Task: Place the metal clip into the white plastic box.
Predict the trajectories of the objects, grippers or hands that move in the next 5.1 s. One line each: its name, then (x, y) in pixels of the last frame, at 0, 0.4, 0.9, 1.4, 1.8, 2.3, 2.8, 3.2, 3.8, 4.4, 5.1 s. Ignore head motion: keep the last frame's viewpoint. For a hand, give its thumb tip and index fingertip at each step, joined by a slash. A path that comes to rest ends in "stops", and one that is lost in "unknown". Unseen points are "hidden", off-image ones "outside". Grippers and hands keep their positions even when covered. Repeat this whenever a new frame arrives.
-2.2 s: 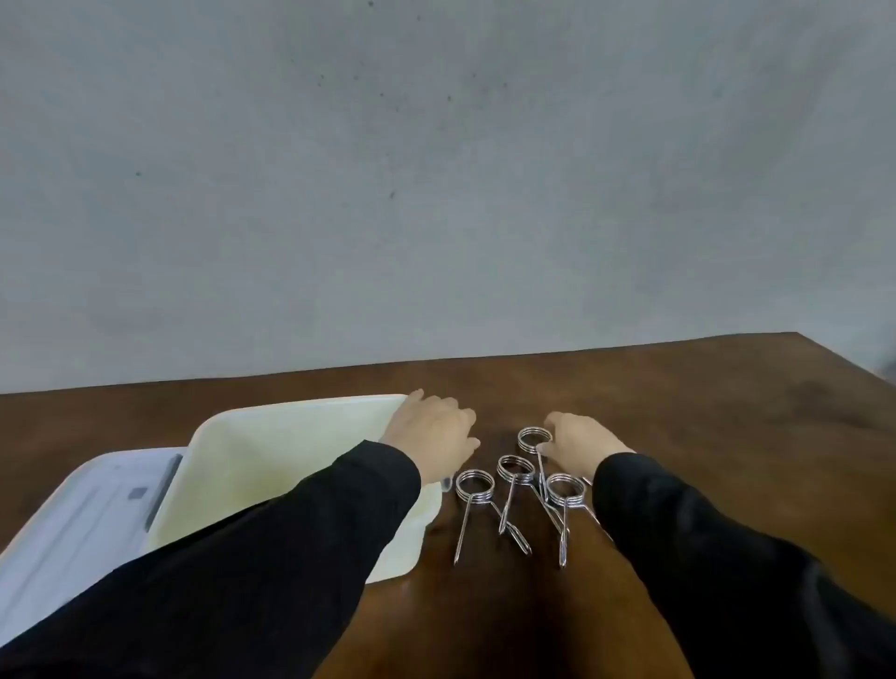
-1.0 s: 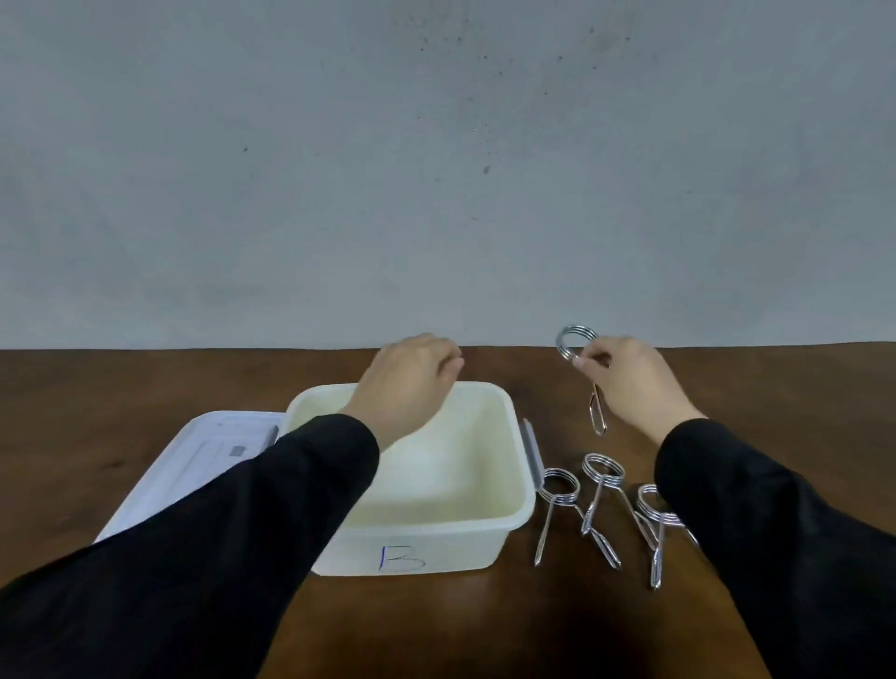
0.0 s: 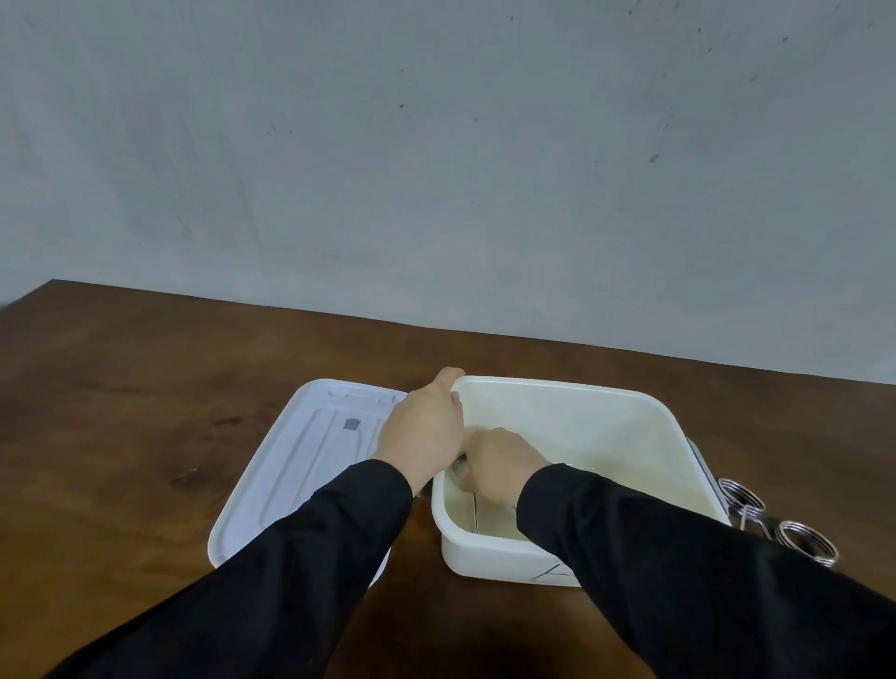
metal spring clip: (466, 479) (494, 491) stops
metal spring clip: (809, 549) (809, 549) (809, 549) (803, 558) (822, 506) (563, 426) (470, 487) (470, 488) (504, 487) stops
metal spring clip: (746, 507) (746, 507) (746, 507) (746, 507) (746, 507) (746, 507) (746, 507) (746, 507) (746, 507) (739, 508) (689, 378)
left hand: (449, 388)/(460, 365) (488, 381)/(483, 357) (706, 451)/(700, 431) (774, 515)/(738, 518) (791, 480)/(768, 466) (472, 380)/(476, 379) (462, 379)/(470, 383) (461, 377)/(467, 381) (588, 347)/(585, 344) (750, 482)/(723, 483) (481, 354)/(480, 352)
right hand: (470, 469)/(476, 474) (502, 399)/(523, 428) (790, 474)/(796, 480) (808, 554)/(813, 561) (816, 505)/(828, 523) (547, 421)/(558, 427) (468, 468)/(464, 463) (457, 485)/(458, 466) (572, 398)/(564, 410) (735, 505)/(747, 511) (666, 368)/(679, 383)

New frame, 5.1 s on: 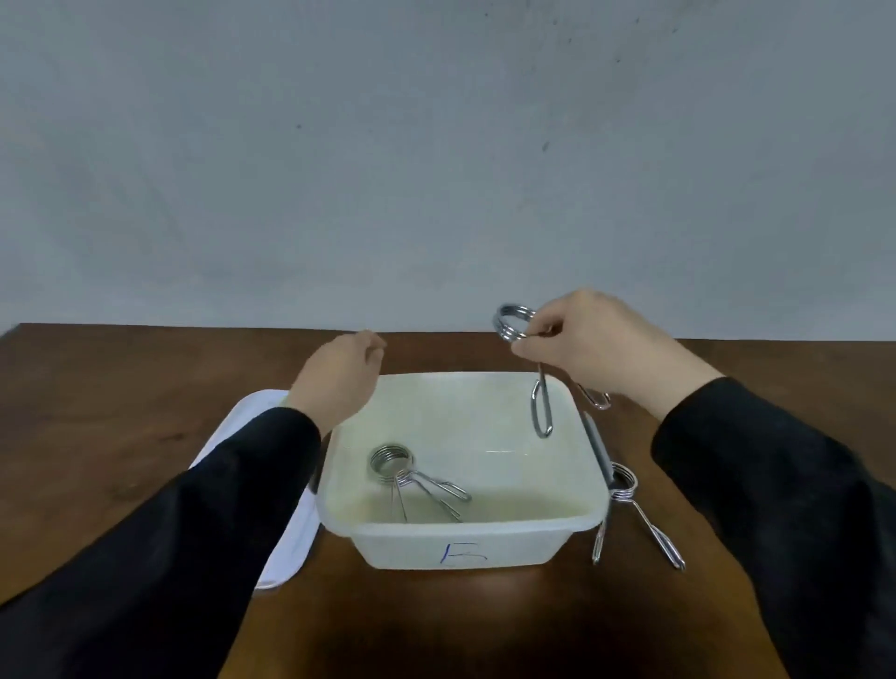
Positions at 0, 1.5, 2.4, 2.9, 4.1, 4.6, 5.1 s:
metal spring clip: (538, 350) (390, 473) (395, 467) stops
metal spring clip: (623, 498) hidden (616, 494) (615, 479) (338, 470) stops
left hand: (375, 350)/(381, 348) (401, 355)/(404, 349) (604, 441)/(602, 448) (592, 407)/(591, 403) (359, 380)/(378, 363) stops
right hand: (517, 343)/(536, 356) (380, 450)/(395, 440) (601, 474)/(616, 484) (607, 461)/(611, 462) (376, 472)/(376, 444) (377, 475)/(377, 440) (382, 471)/(385, 445)

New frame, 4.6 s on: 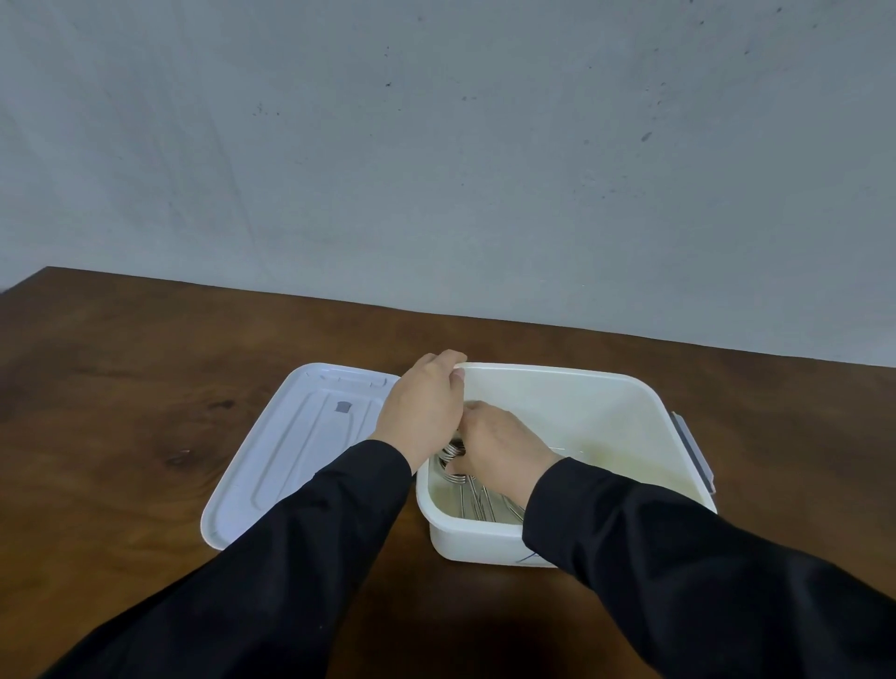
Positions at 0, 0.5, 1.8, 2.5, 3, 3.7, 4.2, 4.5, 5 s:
metal spring clip: (458, 459) (460, 461) (565, 473) (561, 507) stops
left hand: (454, 363)/(462, 349) (455, 364)/(463, 349) (456, 366)/(464, 351) (458, 368)/(466, 352) (459, 368)/(465, 352) (461, 366)/(465, 347) (460, 366)/(464, 348) (462, 369)/(465, 350) (383, 432)/(380, 425)
right hand: (450, 463)/(448, 427) (453, 460)/(454, 433) (559, 476)/(574, 469) (507, 458)/(520, 439) (477, 484)/(507, 471) (449, 468)/(474, 461) (440, 477)/(477, 458) (440, 476)/(466, 450) (557, 441)/(568, 466)

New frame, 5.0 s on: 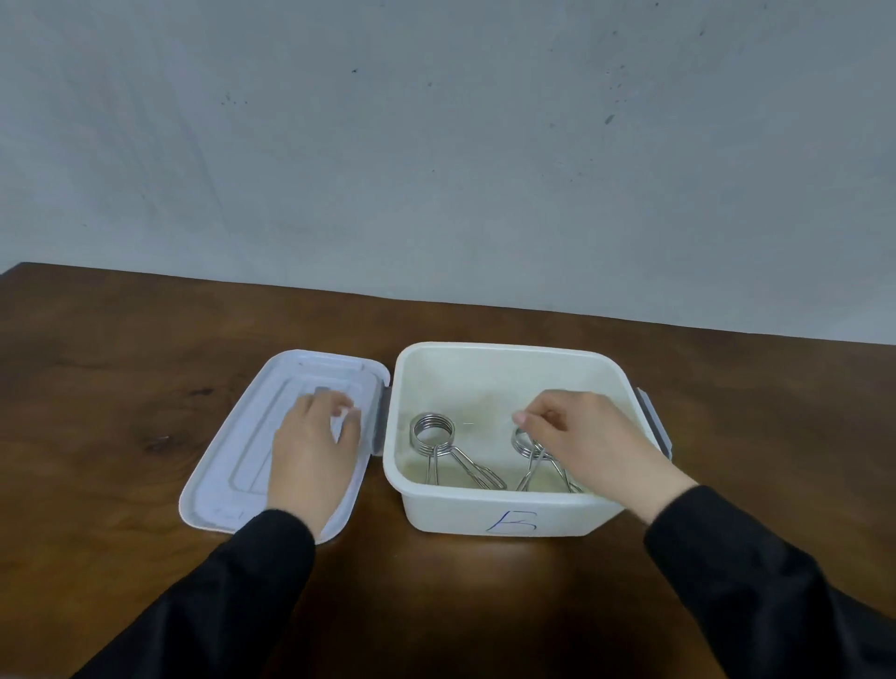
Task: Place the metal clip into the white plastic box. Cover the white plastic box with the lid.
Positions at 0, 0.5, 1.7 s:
pale lavender plastic lid: (286, 438) (294, 439) (515, 403)
left hand: (354, 410)/(351, 405) (338, 525)/(336, 520) (422, 363)/(409, 397)
right hand: (517, 412)/(529, 436) (505, 455)/(525, 483) (637, 399)/(628, 399)

